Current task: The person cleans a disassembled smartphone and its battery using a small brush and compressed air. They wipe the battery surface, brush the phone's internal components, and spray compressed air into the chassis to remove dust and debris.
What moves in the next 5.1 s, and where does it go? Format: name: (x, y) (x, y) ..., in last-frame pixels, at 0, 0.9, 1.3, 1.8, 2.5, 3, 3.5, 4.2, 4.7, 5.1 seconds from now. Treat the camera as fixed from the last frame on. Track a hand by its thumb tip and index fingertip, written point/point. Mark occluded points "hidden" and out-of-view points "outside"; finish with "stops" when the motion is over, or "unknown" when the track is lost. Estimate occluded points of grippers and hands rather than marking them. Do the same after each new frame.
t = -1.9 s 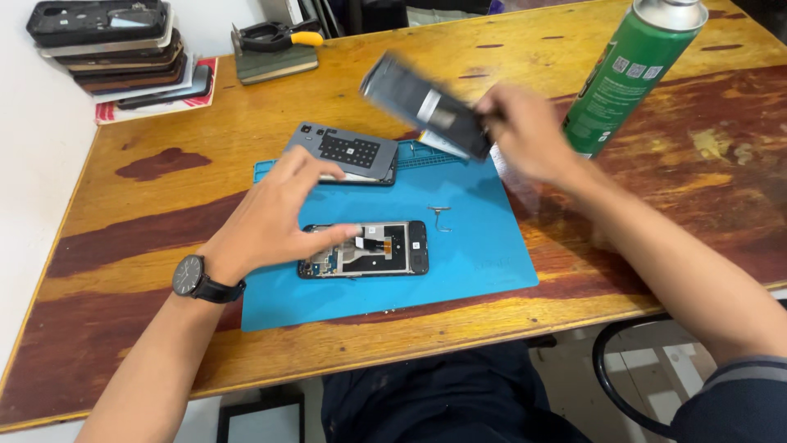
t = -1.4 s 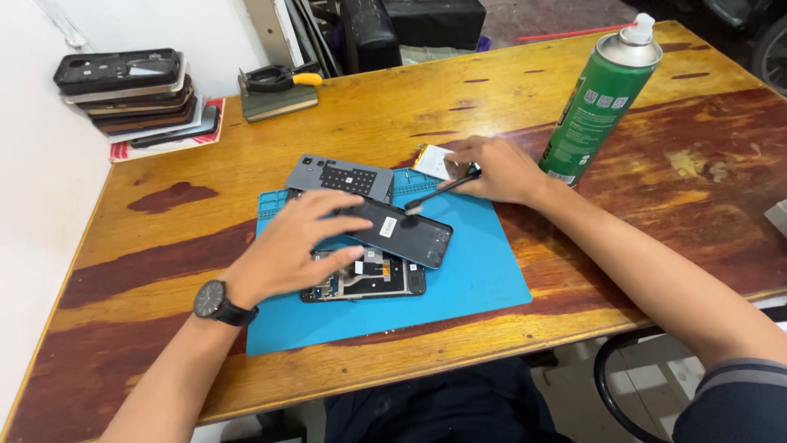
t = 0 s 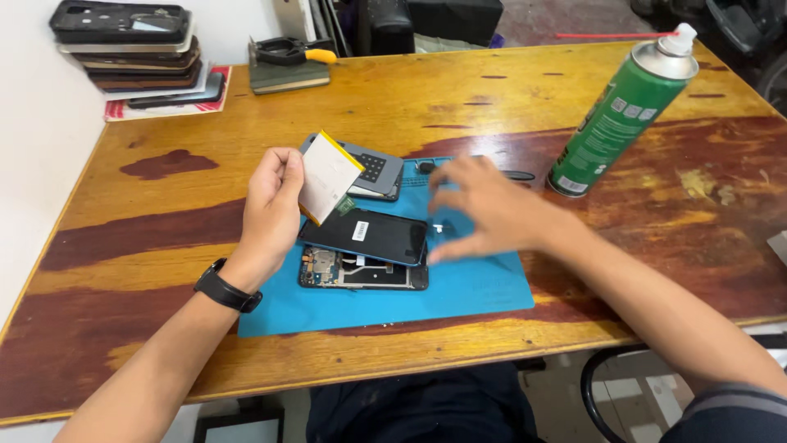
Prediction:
white phone battery with yellow edges: (327, 177) (384, 256) (387, 251) (388, 250) (388, 251) (390, 251) (392, 249) (389, 250) (396, 240) (389, 267)
small silver T-shaped piece: (438, 228) (438, 228) (423, 216) (430, 214) (433, 214) (425, 202) (425, 203) (422, 199) stops
left hand: (296, 157)/(308, 167) (383, 236)/(385, 235) (381, 259)/(388, 224) (381, 271)/(388, 224) (385, 283)/(387, 232) (384, 280)/(388, 231) (384, 284)/(392, 227) (384, 284)/(393, 192) (386, 260)/(394, 240) (363, 247)/(384, 249)
right hand: (435, 258)/(444, 203) (447, 245)/(442, 207) (434, 223)/(437, 212) (440, 223)/(432, 210) (445, 216)/(423, 205) (441, 200)/(421, 188) (446, 207)/(425, 193) (431, 204)/(428, 194) (428, 204)/(432, 207) (426, 202)/(416, 199)

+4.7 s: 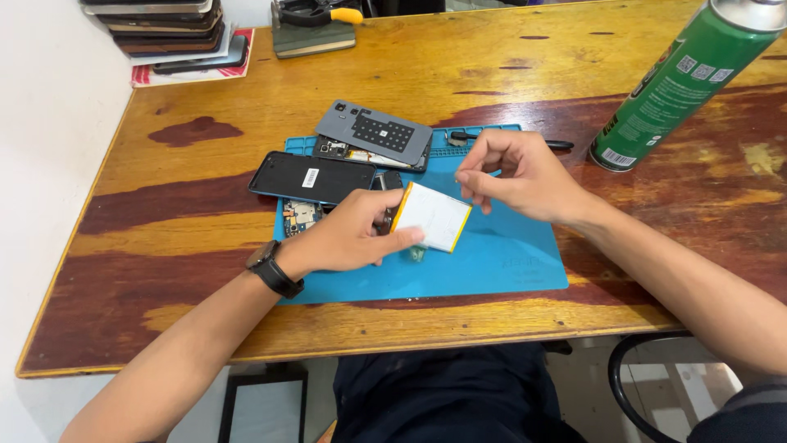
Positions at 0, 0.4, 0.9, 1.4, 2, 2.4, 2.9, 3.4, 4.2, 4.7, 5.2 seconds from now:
white phone battery with yellow edges: (430, 217) (419, 245) (415, 245) (413, 242) (414, 261) stops
small silver T-shaped piece: (453, 175) (450, 176) hidden hidden (423, 241) (421, 241) hidden hidden (412, 244) stops
left hand: (418, 237)/(426, 217) (394, 222)/(416, 226) (389, 220)/(413, 213) (387, 222)/(410, 210) (377, 263)/(415, 192) (398, 308)/(373, 240) (397, 312)/(375, 246) (393, 314)/(372, 248) (393, 302)/(388, 243) stops
right hand: (464, 179)/(468, 183) (461, 177)/(450, 174) (445, 204)/(435, 200) (445, 211)/(434, 207) (433, 248)/(423, 241) (434, 247)/(420, 240) (432, 261)/(417, 253) (427, 265)/(413, 258) (431, 250)/(417, 243) (425, 262)/(412, 254) (432, 261)/(414, 254)

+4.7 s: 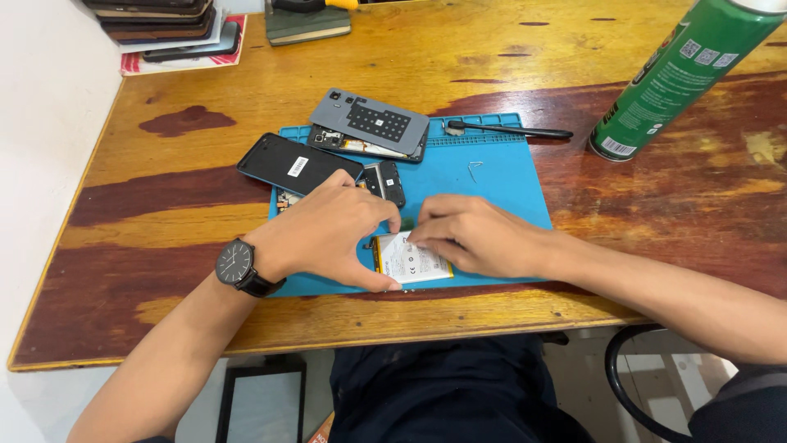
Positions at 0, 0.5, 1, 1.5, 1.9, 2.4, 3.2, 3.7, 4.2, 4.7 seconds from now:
small silver T-shaped piece: (411, 235) (410, 236) (410, 237) (411, 240) hidden hidden hidden hidden hidden (444, 228)
left hand: (395, 294)/(389, 234) (396, 292)/(390, 232) (397, 293)/(389, 234) (396, 291)/(387, 235) (398, 289)/(387, 234) (397, 290)/(386, 233) (397, 299)/(390, 233) (395, 296)/(385, 233) (393, 298)/(387, 232) (401, 300)/(416, 245)
right hand: (425, 253)/(410, 245) (431, 252)/(413, 244) (425, 245)/(414, 240) (426, 248)/(415, 243) (440, 249)/(413, 242) (442, 249)/(416, 243) (438, 253)/(417, 242) (437, 255)/(418, 240) (441, 246)/(417, 235) (455, 225)/(444, 224)

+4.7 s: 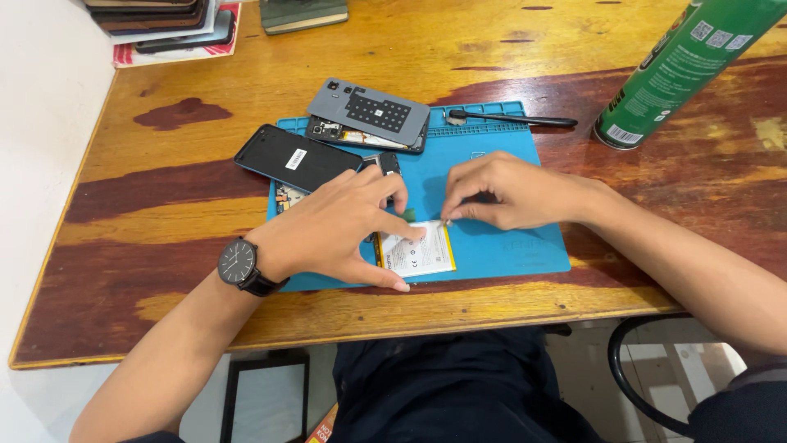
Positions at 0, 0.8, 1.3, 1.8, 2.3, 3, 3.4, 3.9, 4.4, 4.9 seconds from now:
white phone battery with yellow edges: (416, 249) (415, 249) (417, 248) (417, 211) (403, 196) (403, 197) (401, 184) (383, 201) (383, 227) (386, 229)
small black brush: (513, 119) (513, 119) (513, 119) (513, 119) (513, 119) (513, 119) (502, 122) (454, 157) (433, 184) (445, 186)
small silver T-shaped piece: (445, 223) (442, 217) (459, 182) (459, 182) (459, 182) (451, 187) (457, 173) stops
left hand: (403, 296)/(417, 240) (398, 292)/(405, 229) (397, 283)/(399, 229) (400, 227)/(412, 205) (387, 193)/(400, 169) (393, 214)/(401, 170) (384, 173)/(397, 141) (370, 151)/(380, 160) (382, 174)/(390, 187) (384, 181)/(391, 190)
right hand: (457, 219)/(445, 218) (455, 215)/(441, 211) (476, 163)/(471, 158) (501, 123)/(501, 114) (473, 158)/(473, 138) (460, 199)/(458, 185) (495, 133)/(503, 109) (468, 165)/(463, 150) (450, 196)/(455, 185) (460, 199)/(468, 188)

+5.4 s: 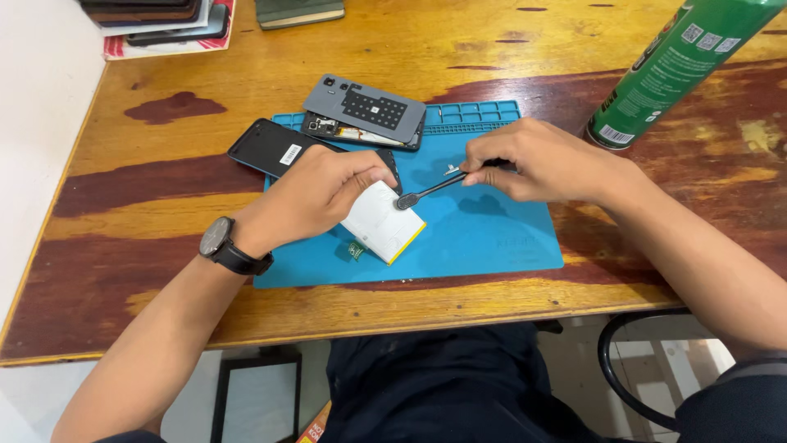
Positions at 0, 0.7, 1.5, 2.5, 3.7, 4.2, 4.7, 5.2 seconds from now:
white phone battery with yellow edges: (382, 221) (383, 223) (387, 224) (389, 205) (395, 218) (395, 221) (304, 89) (361, 124)
small black brush: (453, 180) (419, 198) (508, 125) (537, 119) (510, 147) (477, 198) (461, 222) (456, 225)
thin bent wire-like strip: (472, 154) (472, 154) (472, 154) (479, 150) hidden (433, 152) stops
left hand: (385, 176)/(390, 185) (383, 168)/(390, 182) (385, 182)/(388, 182) (382, 163)/(383, 168) (395, 177)/(393, 179) (395, 181)/(396, 177) (245, 43)/(252, 47) (345, 117)/(347, 87)
right hand: (474, 196)/(476, 190) (443, 209)/(437, 201) (511, 100)/(532, 118) (548, 90)/(560, 96) (511, 138)/(541, 156) (485, 183)/(507, 185) (469, 201)/(495, 201) (461, 199)/(492, 200)

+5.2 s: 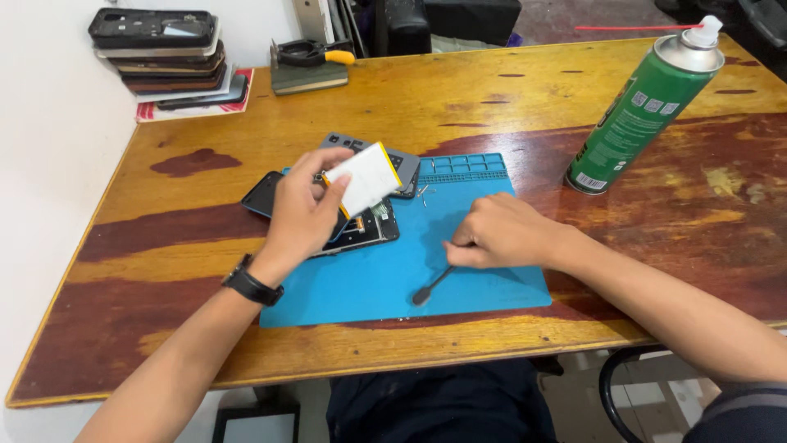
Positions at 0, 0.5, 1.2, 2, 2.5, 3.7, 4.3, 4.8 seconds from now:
black phone back cover with blue rim: (271, 197) (271, 197) (271, 197) (311, 205) (309, 201) (341, 184) (357, 229) (364, 216)
white phone battery with yellow edges: (362, 180) (385, 203) (415, 209) (479, 166) (475, 166) (470, 171) stops
small black brush: (449, 268) (438, 269) (446, 230) (482, 177) (478, 182) (467, 184) stops
left hand: (348, 174)/(350, 150) (373, 207)/(382, 187) (392, 237)/(408, 200) (321, 256)/(332, 178) (327, 247)/(323, 163) (325, 269)/(320, 198) (343, 263)/(341, 208) (340, 251)/(336, 201)
right hand: (453, 245)/(481, 244) (439, 246)/(472, 253) (438, 216)/(437, 173) (484, 157)/(496, 157) (480, 161)/(494, 145) (476, 159)/(492, 143) (462, 168)/(475, 149) (460, 171)/(471, 155)

